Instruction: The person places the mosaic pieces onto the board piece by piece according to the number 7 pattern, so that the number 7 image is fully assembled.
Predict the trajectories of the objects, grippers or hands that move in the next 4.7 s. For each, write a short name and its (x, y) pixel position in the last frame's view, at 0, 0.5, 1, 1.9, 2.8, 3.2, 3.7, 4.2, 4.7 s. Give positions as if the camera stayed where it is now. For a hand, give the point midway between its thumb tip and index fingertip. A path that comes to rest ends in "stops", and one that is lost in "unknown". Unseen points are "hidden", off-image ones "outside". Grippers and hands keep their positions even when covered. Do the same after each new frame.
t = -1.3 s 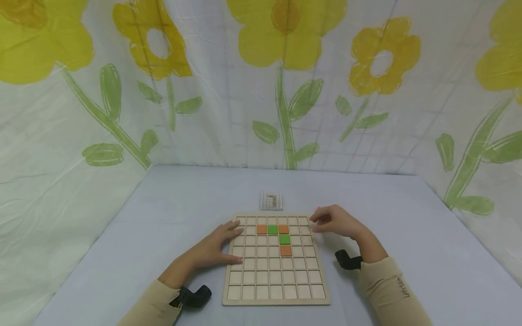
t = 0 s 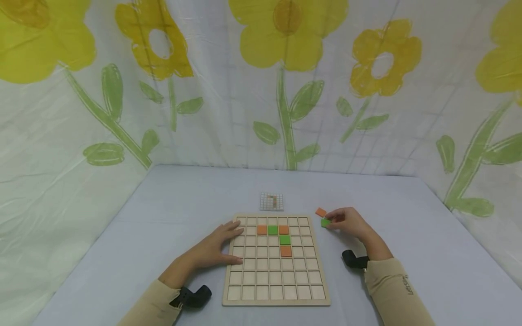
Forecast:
green square tile: (325, 223) (325, 224) (324, 225) (308, 229) (289, 250) (288, 257) (286, 262) stops
right hand: (323, 223) (324, 226) (324, 227) (307, 230) (288, 252) (285, 259) (284, 264) (284, 264) (288, 256)

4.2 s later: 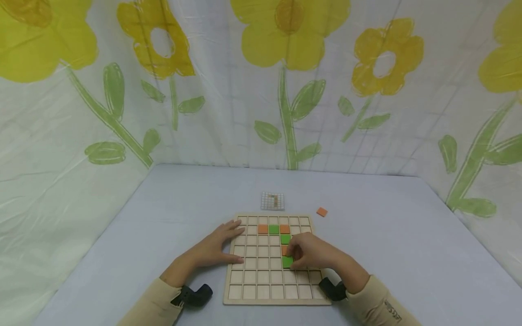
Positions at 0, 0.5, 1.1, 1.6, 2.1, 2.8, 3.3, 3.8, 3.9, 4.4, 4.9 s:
orange square tile: (321, 212) (321, 212) (321, 212) (321, 212) (322, 212) (323, 212) (324, 213) (318, 219) (317, 221) (311, 234) (302, 242)
right hand: (285, 264) (289, 255) (312, 215) (319, 206) (320, 211) (322, 215) (322, 214) (316, 219) (315, 222) (308, 234) (298, 244)

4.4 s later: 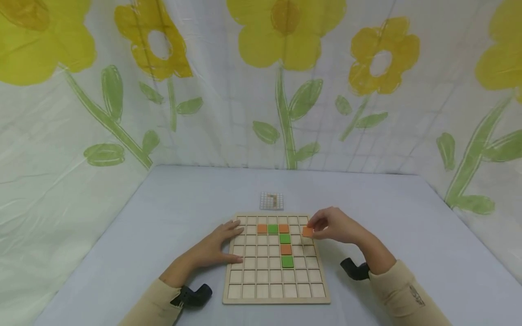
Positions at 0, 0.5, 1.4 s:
orange square tile: (308, 233) (299, 240) (288, 268)
right hand: (306, 233) (297, 243) (286, 270)

